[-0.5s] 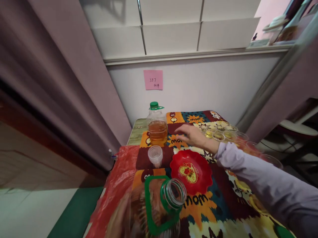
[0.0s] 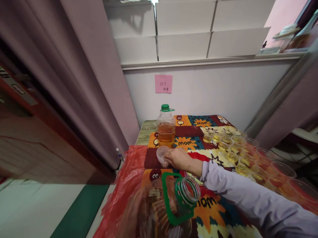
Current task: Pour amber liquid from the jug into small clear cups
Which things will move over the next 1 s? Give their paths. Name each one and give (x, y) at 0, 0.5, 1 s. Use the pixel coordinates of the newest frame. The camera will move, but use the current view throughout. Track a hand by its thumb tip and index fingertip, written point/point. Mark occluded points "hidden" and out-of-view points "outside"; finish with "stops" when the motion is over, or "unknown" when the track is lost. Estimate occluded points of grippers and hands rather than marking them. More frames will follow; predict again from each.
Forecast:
small clear plastic cup: (163, 155) (165, 151) (200, 169)
right hand: (167, 160)/(167, 163) (166, 155)/(165, 155) (201, 169)/(200, 172)

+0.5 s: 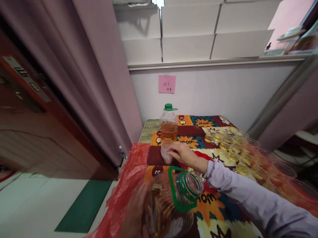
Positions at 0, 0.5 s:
small clear plastic cup: (167, 149) (201, 166)
left hand: (155, 205)/(148, 187) (167, 231)/(144, 182)
right hand: (169, 152)/(167, 153) (202, 166)/(200, 170)

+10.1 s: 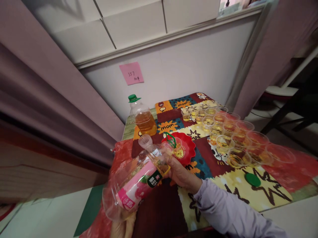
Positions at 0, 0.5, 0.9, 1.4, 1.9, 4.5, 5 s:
open jug with green handle and pink label: (139, 180) (147, 178) (144, 176) (138, 180) (139, 181) (138, 187) (139, 186)
small clear plastic cup: (178, 148) (178, 148) (178, 148) (178, 148) (176, 147) (190, 119) (190, 119)
left hand: (123, 198)/(127, 186) (127, 194)/(129, 181) (126, 200)/(118, 178) (140, 202)/(115, 177) (140, 203)/(116, 179) (138, 206)/(113, 183) (139, 208)/(115, 184)
right hand: (166, 157)/(156, 153) (162, 170)/(159, 149) (145, 191)/(151, 161) (157, 171)/(154, 148) (174, 152)/(174, 138) (151, 144)/(148, 141) (148, 143)/(142, 144)

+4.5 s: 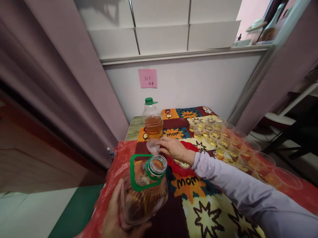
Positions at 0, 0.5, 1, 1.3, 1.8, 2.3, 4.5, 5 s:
open jug with green handle and pink label: (144, 192) (145, 191) (146, 193) (147, 190) (147, 185) (157, 182) (144, 179) (141, 179)
small clear plastic cup: (153, 147) (153, 146) (153, 139) (174, 149) (184, 154) stops
left hand: (142, 213)/(120, 183) (143, 216)/(121, 185) (142, 216)/(120, 185) (145, 214)/(120, 183) (148, 209)/(124, 178) (161, 202)/(136, 171) unknown
right hand: (159, 148)/(156, 144) (155, 147)/(149, 147) (154, 142)/(154, 143) (175, 150)/(175, 152) (184, 156)/(182, 152) (170, 212)/(166, 166) (170, 165)/(165, 152) (172, 163)/(165, 153)

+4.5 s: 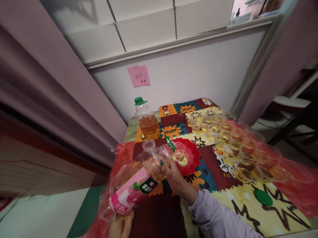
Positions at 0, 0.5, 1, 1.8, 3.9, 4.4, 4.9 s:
right hand: (161, 168)/(160, 152) (163, 166)/(159, 154) (166, 165)/(161, 155) (167, 163)/(158, 155) stops

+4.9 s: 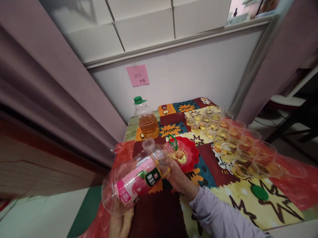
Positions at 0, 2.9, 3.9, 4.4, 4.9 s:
open jug with green handle and pink label: (139, 179) (144, 182) (132, 182) (134, 181) hidden
small clear plastic cup: (179, 151) (179, 151) (178, 150) (192, 126) (198, 127)
left hand: (133, 196)/(116, 175) (107, 198)/(120, 181) (133, 207)/(114, 173) (136, 205)/(116, 172) unknown
right hand: (166, 160)/(158, 155) (155, 177)/(161, 152) (175, 152)/(174, 142) (189, 131)/(189, 116) (197, 133)/(198, 119)

